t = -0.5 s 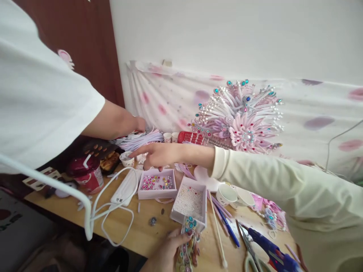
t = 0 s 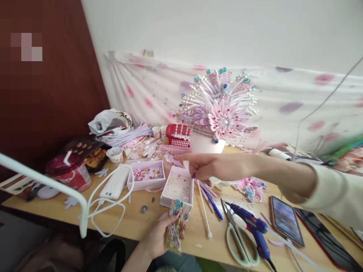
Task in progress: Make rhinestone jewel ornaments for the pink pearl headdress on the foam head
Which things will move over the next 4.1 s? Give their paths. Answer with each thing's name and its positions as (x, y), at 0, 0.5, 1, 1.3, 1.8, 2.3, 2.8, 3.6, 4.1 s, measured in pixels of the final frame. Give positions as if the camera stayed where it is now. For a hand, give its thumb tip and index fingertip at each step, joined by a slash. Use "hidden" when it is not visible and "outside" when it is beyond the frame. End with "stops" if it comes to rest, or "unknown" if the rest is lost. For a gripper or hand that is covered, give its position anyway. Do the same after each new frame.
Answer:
clear bag of rhinestone ornaments: (176, 224) (186, 226) (176, 211) (188, 216) (187, 216) (187, 214) (177, 207) outside outside
left hand: (180, 214)/(181, 215) (200, 240)/(196, 234) (202, 217)/(196, 216) (202, 216)/(202, 214) (196, 214)/(195, 214) (195, 213)/(194, 208) (187, 198)/(186, 197) (179, 248)/(187, 255) outside
right hand: (196, 176)/(172, 165) (262, 240)/(262, 197) (215, 217)/(229, 186) (219, 223)/(234, 194) (219, 223)/(224, 197) (215, 220)/(217, 196) (213, 212)/(223, 193) (190, 260)/(185, 267) outside/(182, 256)

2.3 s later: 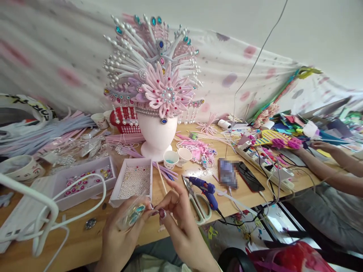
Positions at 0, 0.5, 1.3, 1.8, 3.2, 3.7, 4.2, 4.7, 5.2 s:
clear bag of rhinestone ornaments: (134, 214) (121, 211) outside outside (158, 239) (169, 228) (167, 222) (165, 209) (163, 225)
left hand: (148, 206)/(146, 201) (129, 198)/(137, 192) (126, 259)/(134, 263) outside (149, 241)/(155, 255) (161, 220)/(162, 241) (166, 231)/(167, 238) (160, 222)/(165, 234) (155, 204)/(152, 225)
right hand: (165, 208)/(167, 181) (163, 200)/(174, 176) (142, 261)/(140, 268) outside/(141, 251) (164, 228)/(160, 241) (177, 210)/(178, 229) (171, 223)/(169, 238) (171, 210)/(166, 223) (167, 196)/(163, 206)

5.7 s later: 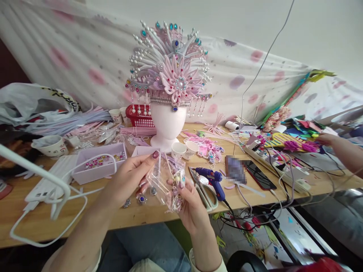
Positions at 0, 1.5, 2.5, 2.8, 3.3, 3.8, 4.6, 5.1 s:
clear bag of rhinestone ornaments: (166, 181) (151, 202) (139, 211) (139, 212) (136, 220) (134, 213) (130, 216) (132, 214)
left hand: (161, 154)/(145, 178) (148, 194)/(153, 182) (137, 191)/(146, 189) (132, 197)/(144, 188) (127, 225)/(136, 196) (127, 216)/(135, 217) (128, 210)/(136, 204) (122, 206)/(131, 200)
right hand: (184, 182)/(175, 176) (160, 192)/(156, 188) (154, 193)/(135, 197) (155, 194)/(136, 196) (149, 196)/(133, 192) (144, 200)/(131, 200) (141, 198)/(120, 207) (142, 199)/(121, 210)

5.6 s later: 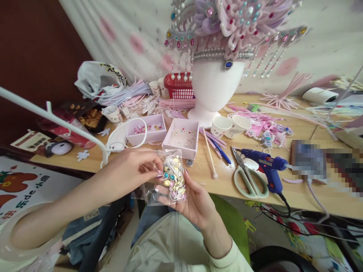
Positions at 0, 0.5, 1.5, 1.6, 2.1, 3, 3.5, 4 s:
clear bag of rhinestone ornaments: (170, 179) (168, 180) (166, 176) (164, 174) (163, 160) (172, 176) (169, 177) (167, 181)
left hand: (160, 171)/(161, 172) (161, 177)/(164, 181) (162, 169)/(163, 179) (162, 166)/(163, 177) (157, 154)/(162, 161) (151, 166)/(168, 158) (147, 176)/(155, 186) (156, 175)/(163, 184)
right hand: (180, 169)/(163, 172) (178, 172)/(162, 172) (183, 180)/(168, 181) (183, 187)/(171, 186) unknown

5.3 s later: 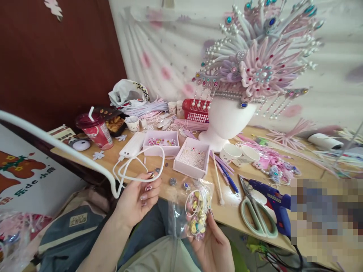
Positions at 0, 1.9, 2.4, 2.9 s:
turquoise rhinestone ornament: (152, 176) (175, 180) (172, 180) (165, 169)
left hand: (157, 173)/(151, 180) (174, 178)/(173, 177) (172, 177)/(171, 178) (168, 174)/(167, 173)

